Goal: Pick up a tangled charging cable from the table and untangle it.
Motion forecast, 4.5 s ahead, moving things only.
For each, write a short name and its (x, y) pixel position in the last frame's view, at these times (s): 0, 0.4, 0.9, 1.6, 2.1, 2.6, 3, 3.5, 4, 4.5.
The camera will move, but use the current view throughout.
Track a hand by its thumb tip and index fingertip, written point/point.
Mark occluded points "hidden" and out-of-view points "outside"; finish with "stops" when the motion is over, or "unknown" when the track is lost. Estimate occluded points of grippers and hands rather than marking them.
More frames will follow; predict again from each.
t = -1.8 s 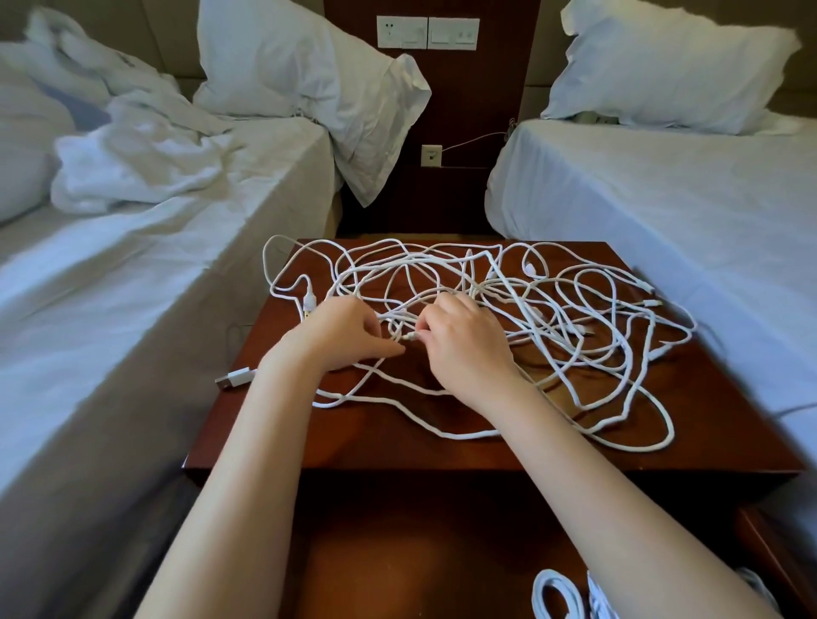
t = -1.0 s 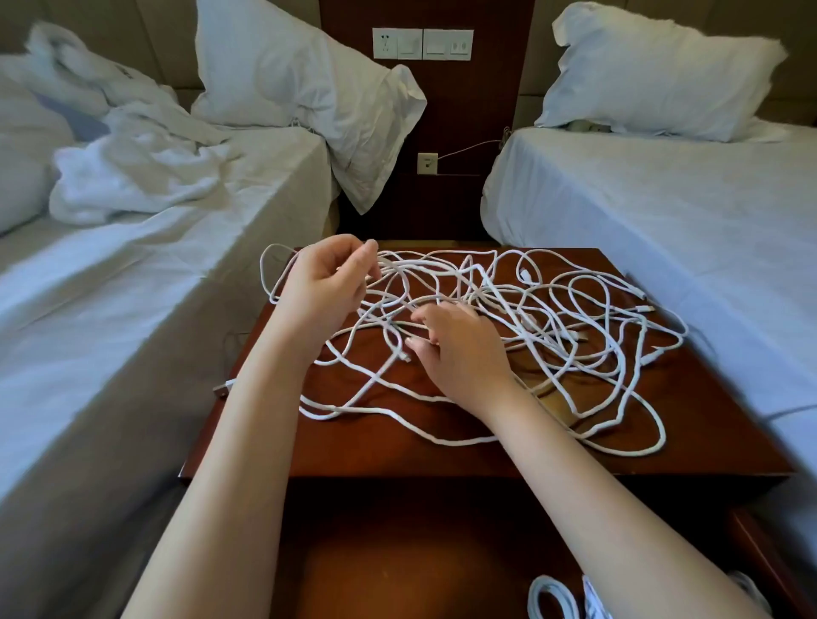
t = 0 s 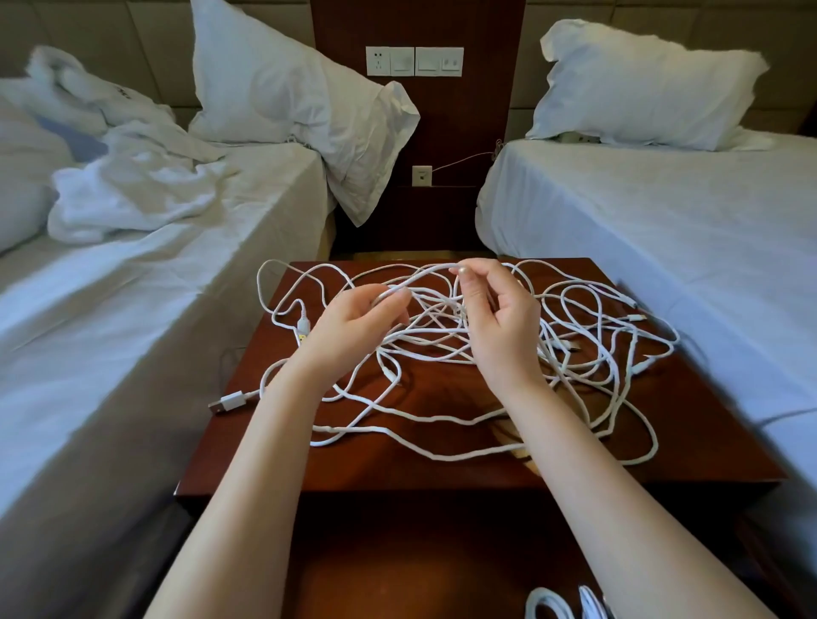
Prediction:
white charging cable: (424, 274) (431, 299) (356, 313) (363, 310) (391, 303) (438, 305) (432, 311) (349, 266) (320, 317) (395, 300)
left hand: (406, 290)/(410, 323) (451, 316)/(423, 347) (337, 228)/(356, 250) (327, 260)/(334, 285) (359, 282)/(355, 319) (448, 326)/(434, 359) (464, 304)/(450, 343) (356, 229)/(372, 261) (282, 237)/(312, 270) (379, 283)/(380, 325)
right hand: (466, 271)/(453, 268) (440, 298)/(424, 310) (359, 366)/(359, 355) (433, 307)/(436, 338) (444, 294)/(448, 313) (490, 262)/(487, 279) (430, 299)/(428, 317) (370, 332)/(354, 301) (392, 342)/(425, 371) (456, 257)/(451, 283)

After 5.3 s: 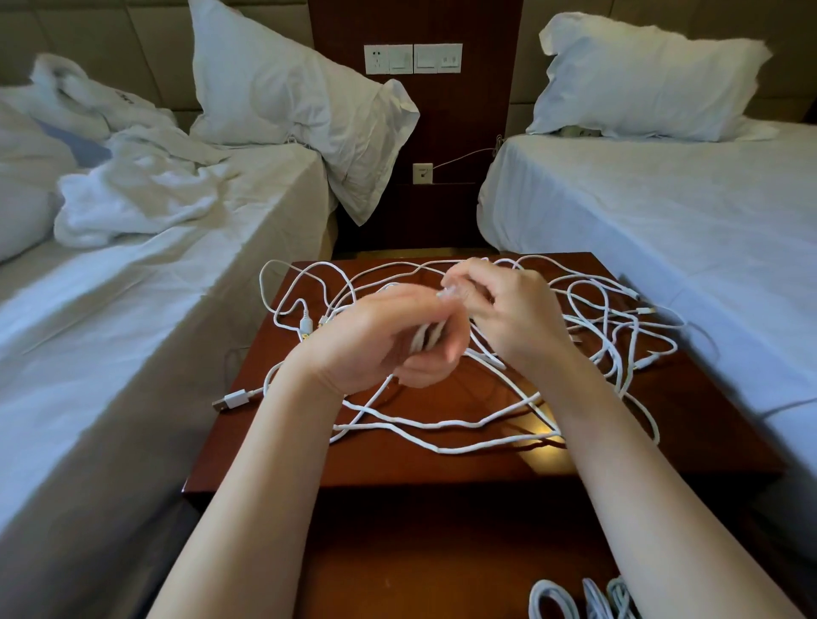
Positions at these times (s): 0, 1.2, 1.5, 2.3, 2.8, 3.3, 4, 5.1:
white charging cable: (428, 332) (290, 272) (329, 280) (426, 328) (415, 289) (364, 269) (330, 276) (409, 314)
left hand: (469, 304)/(454, 358) (306, 258)/(322, 285) (344, 279)/(344, 290) (455, 302)/(464, 351) (435, 252)/(461, 299) (357, 241)/(388, 249) (353, 269)/(353, 296) (433, 281)/(427, 327)
right hand: (448, 273)/(446, 288) (409, 344)/(441, 365) (427, 300)/(439, 311) (473, 250)/(468, 259) (445, 323)/(431, 325) (397, 337)/(391, 332) (427, 308)/(441, 319) (444, 278)/(425, 261)

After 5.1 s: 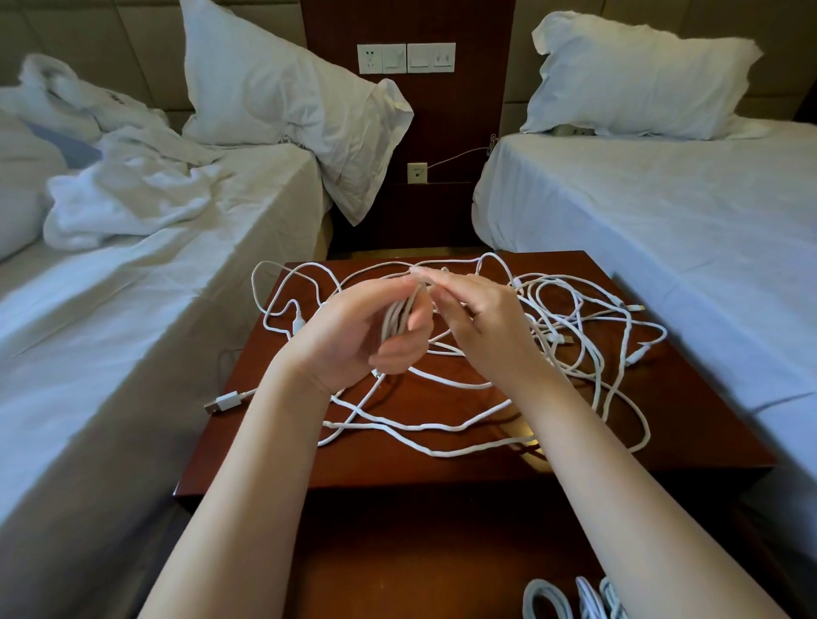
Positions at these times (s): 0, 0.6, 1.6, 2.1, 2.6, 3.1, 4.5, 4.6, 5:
white charging cable: (400, 314) (385, 274) (355, 294) (398, 335) (424, 304) (373, 263) (400, 325) (391, 333) (375, 280)
left hand: (423, 281)/(417, 328) (383, 238)/(406, 245) (381, 291)/(375, 328) (432, 307)/(413, 353) (442, 260)/(451, 313) (365, 222)/(389, 249) (427, 282)/(403, 348) (430, 302)/(400, 344) (394, 247)/(385, 293)
right hand: (435, 278)/(416, 261) (388, 331)/(392, 332) (433, 290)/(441, 297) (446, 277)/(435, 293) (434, 296)/(424, 297) (410, 332)/(419, 355) (430, 282)/(432, 288) (434, 279)/(424, 293) (417, 311)/(413, 341)

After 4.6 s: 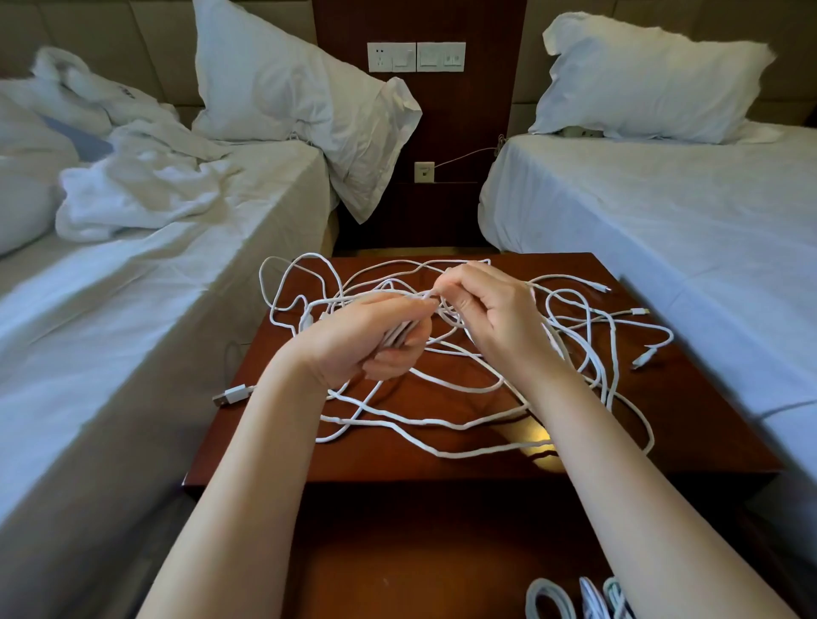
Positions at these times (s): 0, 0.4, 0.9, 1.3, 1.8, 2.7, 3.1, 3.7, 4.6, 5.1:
white charging cable: (401, 329) (387, 277) (349, 266) (366, 294) (390, 312) (413, 302) (427, 279) (396, 287) (380, 262) (476, 311)
left hand: (441, 299)/(410, 340) (406, 244)/(398, 289) (337, 218)/(362, 252) (393, 270)/(372, 305) (417, 281)/(397, 330) (374, 231)/(394, 282) (387, 247)/(414, 280) (359, 252)/(366, 291) (327, 223)/(358, 263) (459, 259)/(473, 300)
right hand: (445, 277)/(433, 291) (426, 309)/(421, 338) (394, 346)/(415, 376) (427, 289)/(449, 224) (423, 280)/(401, 300) (431, 277)/(434, 305) (446, 263)/(445, 298) (431, 264)/(428, 300) (418, 300)/(433, 337) (447, 297)/(449, 308)

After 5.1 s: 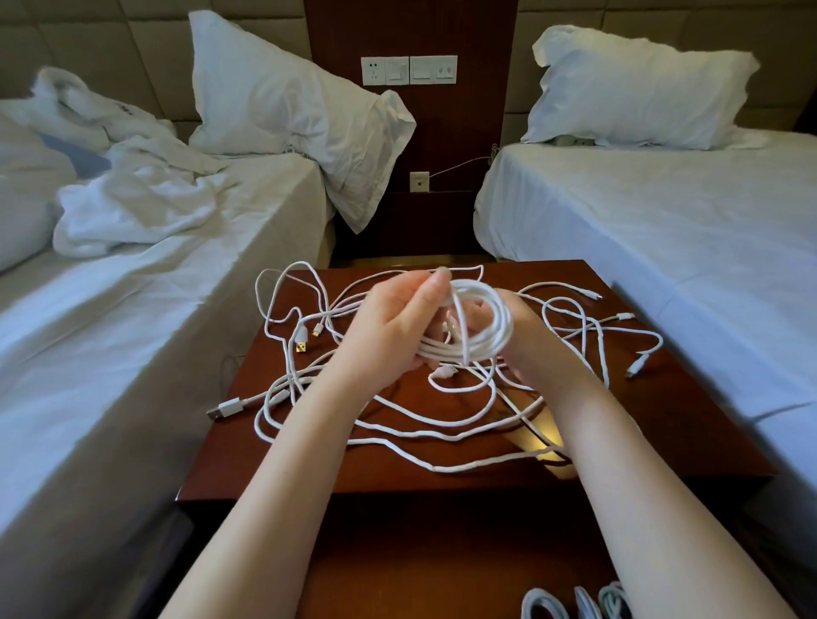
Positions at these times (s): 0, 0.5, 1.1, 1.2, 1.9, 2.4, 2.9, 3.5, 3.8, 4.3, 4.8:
white charging cable: (465, 322) (494, 356) (438, 327) (430, 324) (395, 273) (418, 284) (470, 354) (411, 309) (383, 298) (383, 271) (428, 285)
left hand: (446, 271)/(460, 311) (491, 313)/(487, 348) (421, 296)/(423, 322) (410, 291)/(413, 318) (359, 235)/(359, 269) (383, 232)/(397, 269) (472, 302)/(463, 329) (385, 269)/(383, 284) (348, 265)/(350, 280) (335, 243)/(345, 263) (408, 258)/(400, 297)
right hand: (437, 308)/(439, 318) (467, 265)/(476, 305) (454, 274)/(458, 307) (441, 282)/(439, 315) (403, 313)/(407, 351) (417, 325)/(438, 358) (458, 286)/(458, 306) (424, 284)/(421, 305) (399, 301)/(394, 308) (389, 295)/(390, 300) (446, 256)/(434, 284)

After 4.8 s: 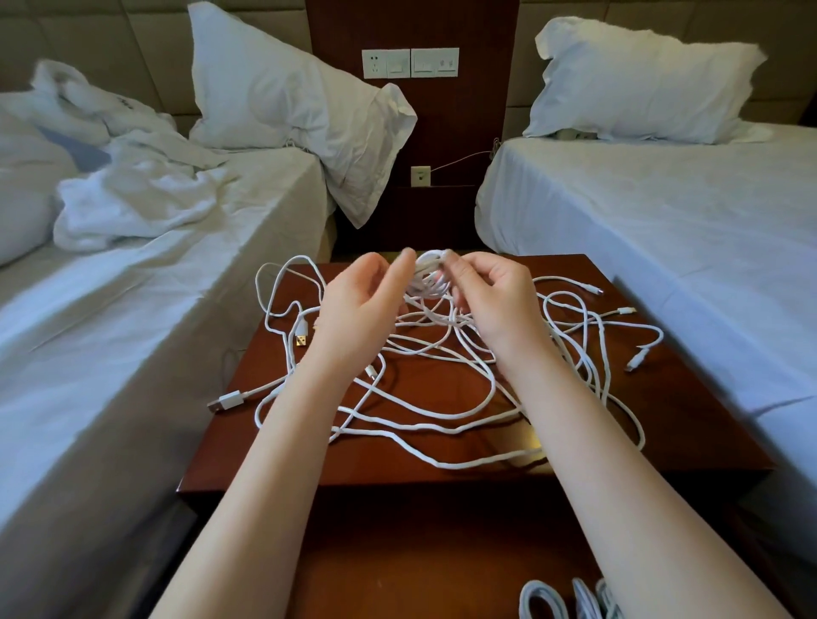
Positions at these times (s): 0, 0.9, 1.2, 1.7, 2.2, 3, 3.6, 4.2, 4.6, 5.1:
white charging cable: (428, 278) (422, 292) (426, 295) (429, 297) (427, 295) (424, 297) (427, 303) (433, 307) (428, 308) (425, 307)
left hand: (408, 251)/(400, 290) (405, 286)/(394, 298) (410, 288)/(398, 300) (412, 290)/(404, 302) (415, 290)/(407, 303) (415, 292)/(403, 308) (422, 295)/(423, 279) (426, 304)/(428, 297) (425, 298)/(421, 290) (414, 297)/(417, 288)
right hand: (446, 249)/(434, 277) (436, 276)/(447, 290) (436, 282)/(434, 291) (448, 291)/(438, 295) (440, 283)/(432, 281) (433, 288)/(429, 277) (438, 287)/(438, 277) (436, 287)/(448, 280) (427, 293)/(436, 287) (429, 299)/(436, 288)

